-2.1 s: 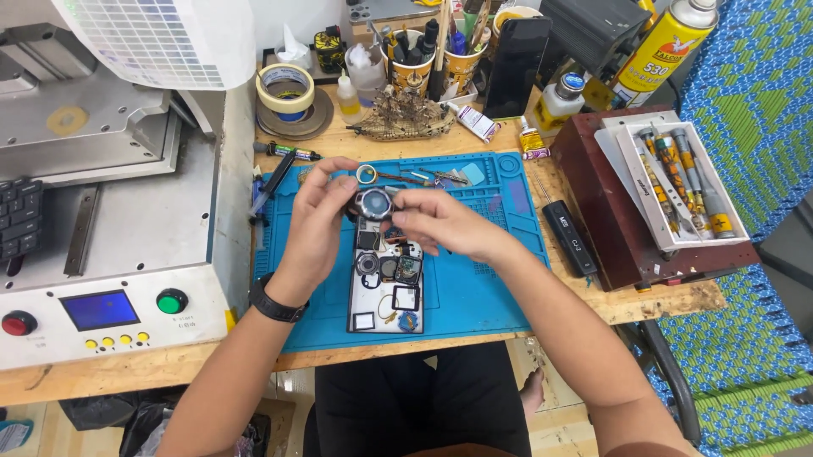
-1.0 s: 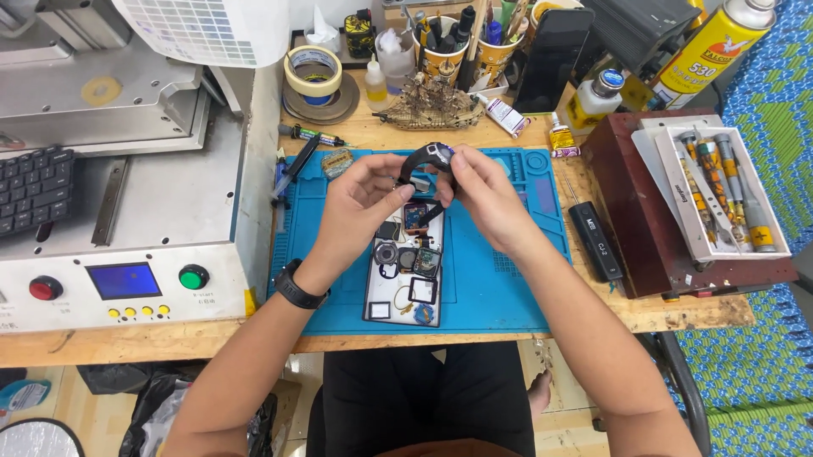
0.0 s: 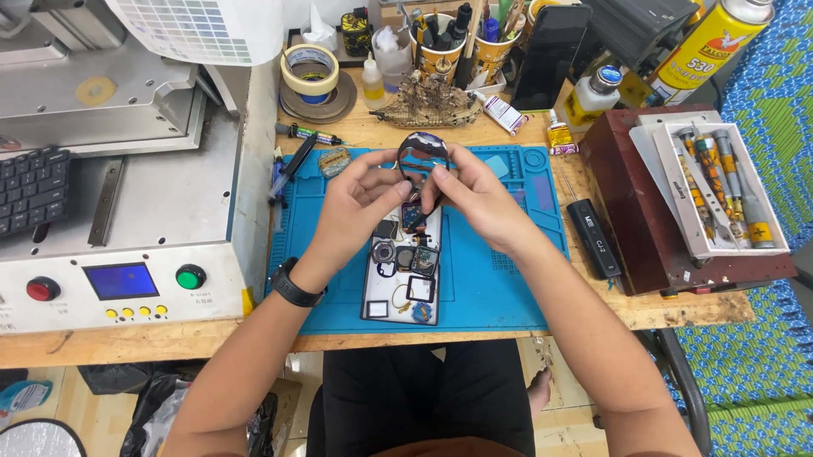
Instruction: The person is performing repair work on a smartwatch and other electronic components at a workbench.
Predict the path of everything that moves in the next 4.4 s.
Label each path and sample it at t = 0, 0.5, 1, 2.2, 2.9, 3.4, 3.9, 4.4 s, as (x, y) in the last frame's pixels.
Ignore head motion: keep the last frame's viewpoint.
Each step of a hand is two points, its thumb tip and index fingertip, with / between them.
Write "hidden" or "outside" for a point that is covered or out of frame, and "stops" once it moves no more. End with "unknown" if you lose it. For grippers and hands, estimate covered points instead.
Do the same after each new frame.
black smartwatch with round face and buckle strap: (424, 147) (436, 147) (447, 136) (444, 126) (429, 128) (433, 123) (428, 136) (438, 131)
left hand: (407, 188)/(402, 150) (407, 192)/(405, 156) (414, 200)/(417, 167) (410, 196)/(413, 177) (401, 187)/(380, 185) (404, 188)/(407, 176) (410, 197)/(407, 182) (414, 200)/(401, 188)
right hand: (436, 168)/(416, 154) (448, 152)/(426, 161) (463, 143)/(445, 150) (467, 151)/(449, 136) (449, 160)/(428, 162) (447, 163)/(431, 161) (448, 161)/(431, 166) (460, 151)/(447, 164)

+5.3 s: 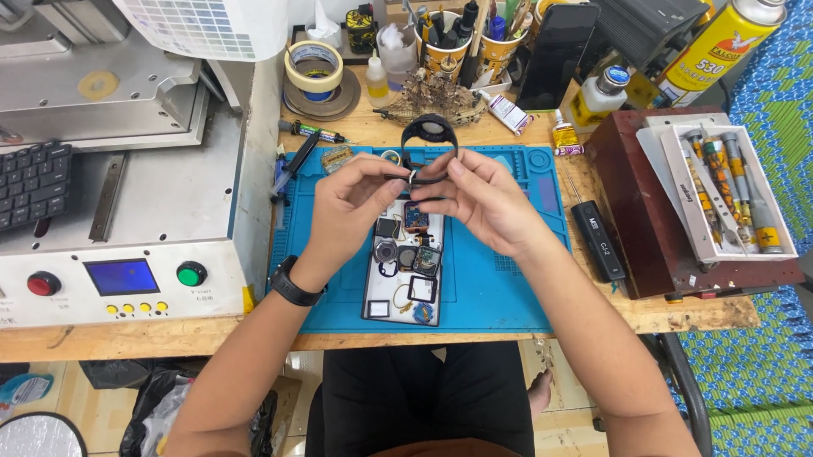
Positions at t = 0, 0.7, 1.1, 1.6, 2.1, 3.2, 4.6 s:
black smartwatch with round face and buckle strap: (431, 132) (400, 169) (399, 177) (400, 176) (404, 175) (402, 171) (405, 184)
left hand: (398, 179)/(402, 167) (335, 154)/(346, 145) (368, 167)/(353, 146) (402, 191)/(355, 140) (404, 189)/(358, 118) (407, 190)/(370, 128) (400, 190)/(404, 178)
right hand: (453, 161)/(432, 174) (430, 178)/(426, 155) (420, 191)/(420, 187) (420, 188)/(418, 185) (420, 189)/(412, 185) (419, 196)/(408, 188) (417, 199)/(404, 195)

